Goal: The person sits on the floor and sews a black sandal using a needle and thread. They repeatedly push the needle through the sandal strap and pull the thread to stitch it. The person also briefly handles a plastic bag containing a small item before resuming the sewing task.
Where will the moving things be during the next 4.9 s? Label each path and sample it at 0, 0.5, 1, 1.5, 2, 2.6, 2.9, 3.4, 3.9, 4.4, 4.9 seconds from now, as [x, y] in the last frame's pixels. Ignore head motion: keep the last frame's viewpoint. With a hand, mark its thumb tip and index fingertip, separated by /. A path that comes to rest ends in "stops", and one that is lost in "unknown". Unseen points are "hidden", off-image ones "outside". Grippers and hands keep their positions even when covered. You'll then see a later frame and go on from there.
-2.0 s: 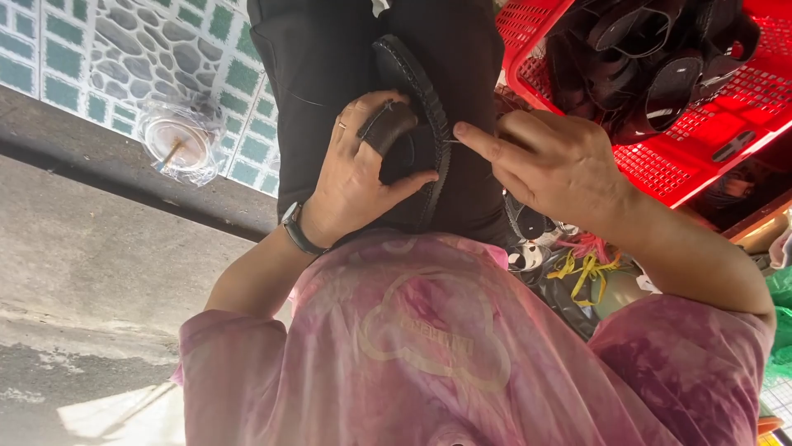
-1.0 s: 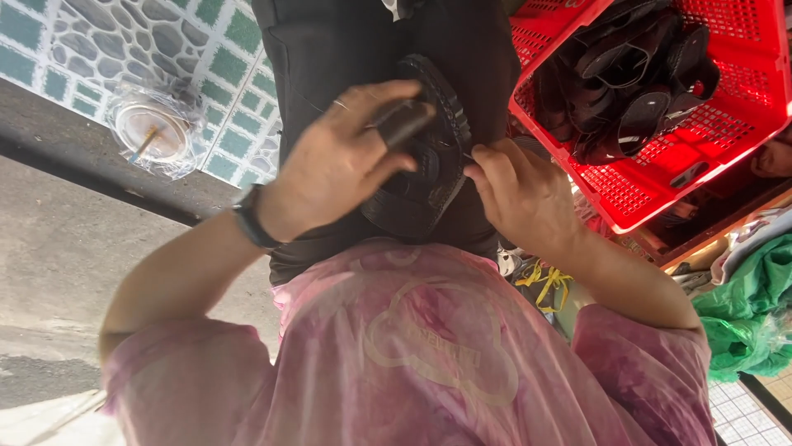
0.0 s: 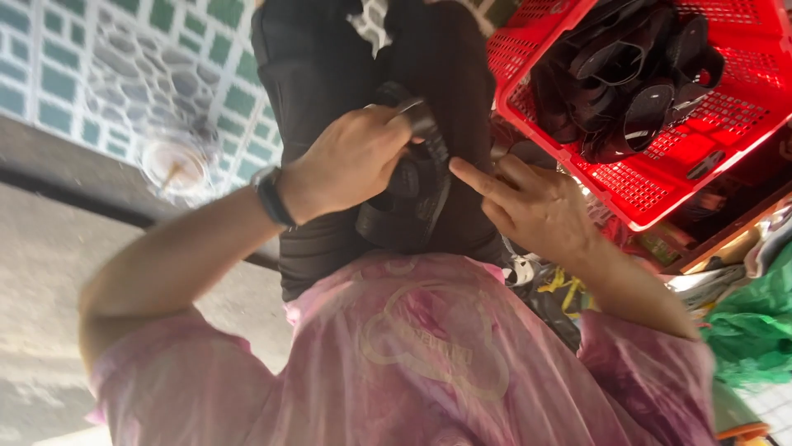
black sandal: [408, 171] [467, 191] [433, 205] [430, 200] [426, 196] [426, 196] [433, 167] [421, 184] [413, 181] [410, 175] [412, 164]
sewing awl needle: [476, 177] [452, 209] [478, 194] [475, 188] [471, 189] [467, 190] [462, 173] [466, 161] [444, 161] [442, 161] [442, 154]
thin sewing thread: hidden hidden [353, 110] [344, 110] [337, 129] [327, 131] [321, 132] [309, 134] [315, 141] [347, 132] [379, 123]
left hand: [405, 135]/[404, 143] [369, 132]/[405, 123] [377, 133]/[385, 125] [376, 136]/[375, 129] [169, 72]/[172, 64] [451, 120]/[452, 173] outside/[371, 56] [438, 197]/[383, 172] [440, 190]/[409, 154] [412, 157]/[431, 150] [331, 102]/[328, 99]
right hand: [489, 180]/[457, 158] [450, 237]/[441, 230] [453, 198]/[456, 182] [466, 185]/[468, 190] unknown

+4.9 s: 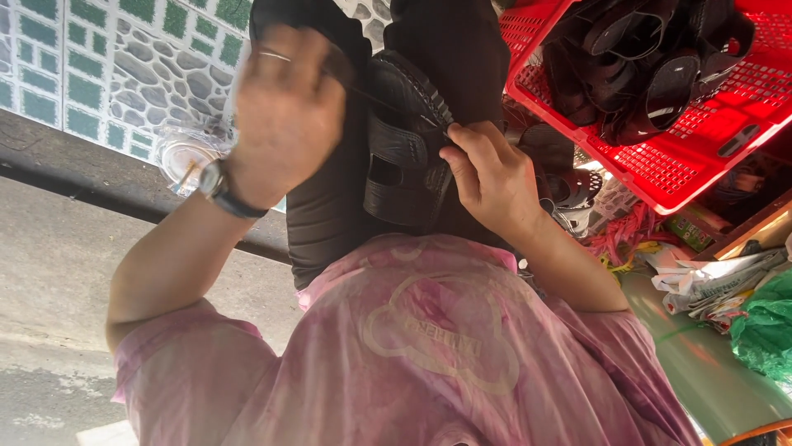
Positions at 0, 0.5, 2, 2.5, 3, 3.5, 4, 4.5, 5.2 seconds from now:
black sandal: [410, 140] [402, 150] [412, 109] [430, 87] [402, 130] [402, 130] [396, 132] [414, 126] [405, 126]
sewing awl needle: [445, 134] [438, 131] hidden hidden hidden [498, 140] [459, 132] [478, 115] [444, 124]
thin sewing thread: [377, 103] hidden hidden hidden hidden hidden [363, 91] hidden hidden
left hand: [328, 84]/[325, 82] [384, 134]/[350, 144] [396, 80]/[416, 59] [415, 60]/[412, 50] outside [370, 133]/[334, 134] outside/[325, 61] [439, 162]/[381, 134] [380, 138]/[371, 141]

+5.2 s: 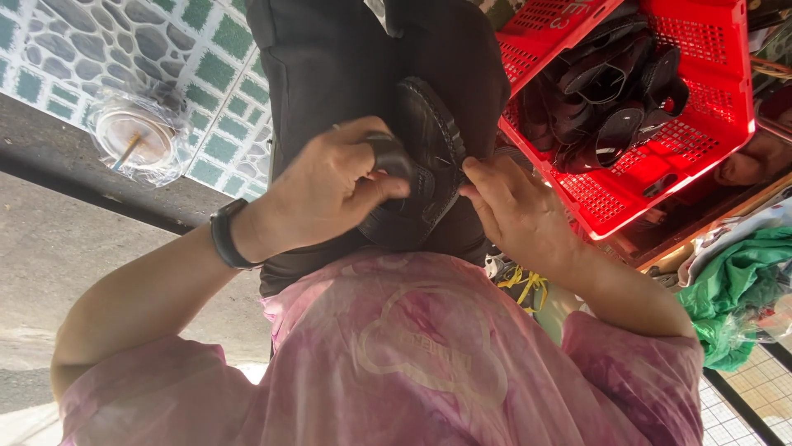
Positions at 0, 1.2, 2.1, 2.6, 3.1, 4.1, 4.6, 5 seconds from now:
black sandal: [421, 164] [413, 177] [412, 170] [413, 167] [411, 164] [415, 163] [422, 151] [424, 140]
sewing awl needle: [460, 170] [467, 252] [484, 187] [534, 215] [627, 154] [508, 189] [485, 153] [478, 144]
thin sewing thread: hidden [474, 172] [468, 185] [465, 192] [353, 140] [324, 127] [309, 120] [309, 120]
left hand: [411, 186]/[399, 185] [377, 148]/[368, 178] [373, 150]/[367, 181] [358, 147]/[360, 181] [275, 128]/[302, 83] [378, 152]/[387, 139] [422, 189]/[408, 153] [456, 172]/[428, 117]
right hand: [466, 187]/[461, 164] [453, 259]/[435, 252] [479, 178]/[472, 177] [502, 218]/[496, 219] [579, 131]/[611, 89] [466, 208]/[477, 160] [504, 151]/[460, 146] [509, 156]/[463, 138]

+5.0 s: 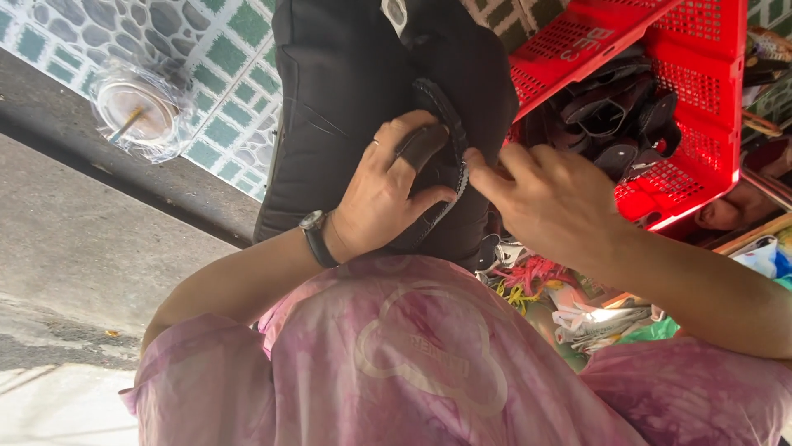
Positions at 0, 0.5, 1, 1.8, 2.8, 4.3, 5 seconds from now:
black sandal: [433, 155] [439, 161] [429, 168] [440, 165] [422, 172] [422, 172] [443, 167]
sewing awl needle: [485, 166] [474, 171] [467, 174] hidden hidden hidden [477, 161]
thin sewing thread: [324, 119] [324, 119] [334, 129] [339, 121] [348, 141] [355, 137] [325, 127]
left hand: [461, 190]/[442, 134] [452, 171]/[429, 174] [423, 171]/[429, 134] [449, 191]/[473, 146] [246, 78]/[248, 92] [245, 155]/[213, 148] [464, 184]/[459, 140]
right hand: [513, 181]/[472, 159] [477, 186]/[486, 171] [468, 184]/[474, 163] [574, 218]/[539, 184] [739, 239]/[751, 246] [529, 157]/[485, 159] [523, 162]/[494, 158]

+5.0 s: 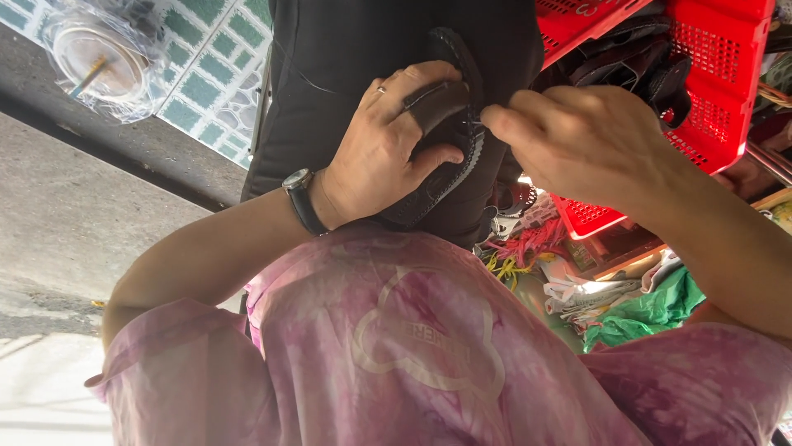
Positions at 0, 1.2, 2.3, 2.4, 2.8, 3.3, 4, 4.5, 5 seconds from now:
black sandal: [443, 130] [460, 177] [470, 135] [467, 131] [461, 133] [440, 150] [458, 174] [461, 157] [459, 161]
sewing awl needle: [483, 123] hidden hidden hidden hidden hidden [482, 171] [485, 178] [478, 180]
thin sewing thread: [309, 81] [309, 81] [309, 81] [309, 81] [309, 81] [309, 81] [309, 81] [319, 120] [288, 161]
left hand: [467, 149]/[463, 97] [451, 220]/[491, 200] [463, 172]/[474, 136] [462, 168]/[463, 137] [460, 172]/[443, 155] [350, 198]/[326, 213] [447, 176]/[429, 196] [451, 208]/[464, 201] [449, 193]/[454, 153]
right hand: [534, 124]/[502, 119] [484, 232]/[482, 210] [486, 165]/[487, 136] [485, 166]/[486, 136] [478, 168]/[477, 134] [478, 188]/[494, 159] [488, 183]/[497, 172] [478, 180]/[494, 170] [473, 187]/[490, 181]

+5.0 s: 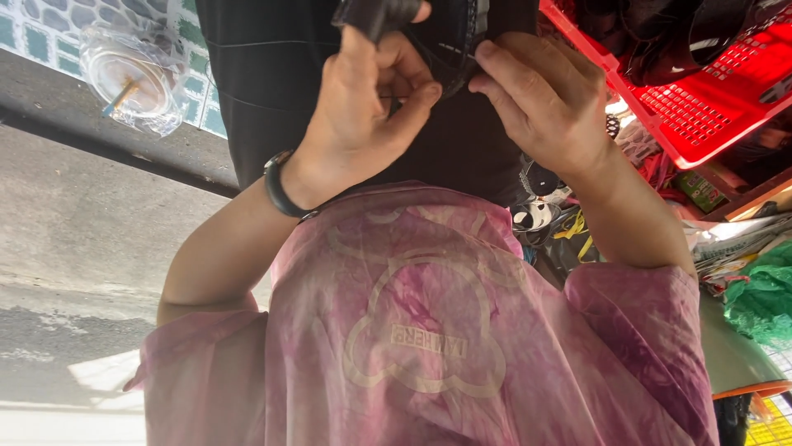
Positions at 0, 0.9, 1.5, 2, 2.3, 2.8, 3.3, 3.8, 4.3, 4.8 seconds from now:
black sandal: [439, 37] [415, 24] [381, 57] [354, 83] [354, 69] [364, 86] [355, 138] [359, 129] [353, 111] [411, 149]
sewing awl needle: [470, 56] hidden hidden hidden hidden [430, 112] [428, 175] [511, 123] [397, 42] [455, 101]
thin sewing thread: [266, 107] [257, 61] hidden hidden hidden hidden [226, 98] [261, 97] outside [226, 186]
left hand: [434, 83]/[414, 12] [443, 44]/outside [416, 85]/[426, 19] [405, 80]/[386, 35] [404, 64]/[383, 13] [402, 85]/[394, 39] [396, 93]/[393, 93] [149, 111]/[164, 134] [100, 112]/[58, 103] [430, 190]/[409, 138]
right hand: [470, 70]/[484, 48] [548, 114]/[524, 74] [427, 106]/[409, 121] outside/[748, 436] [582, 228]/[590, 224] [419, 118]/[418, 106] [419, 171]/[410, 167] [474, 128]/[477, 108] [363, 67]/outside [415, 103]/[439, 51]

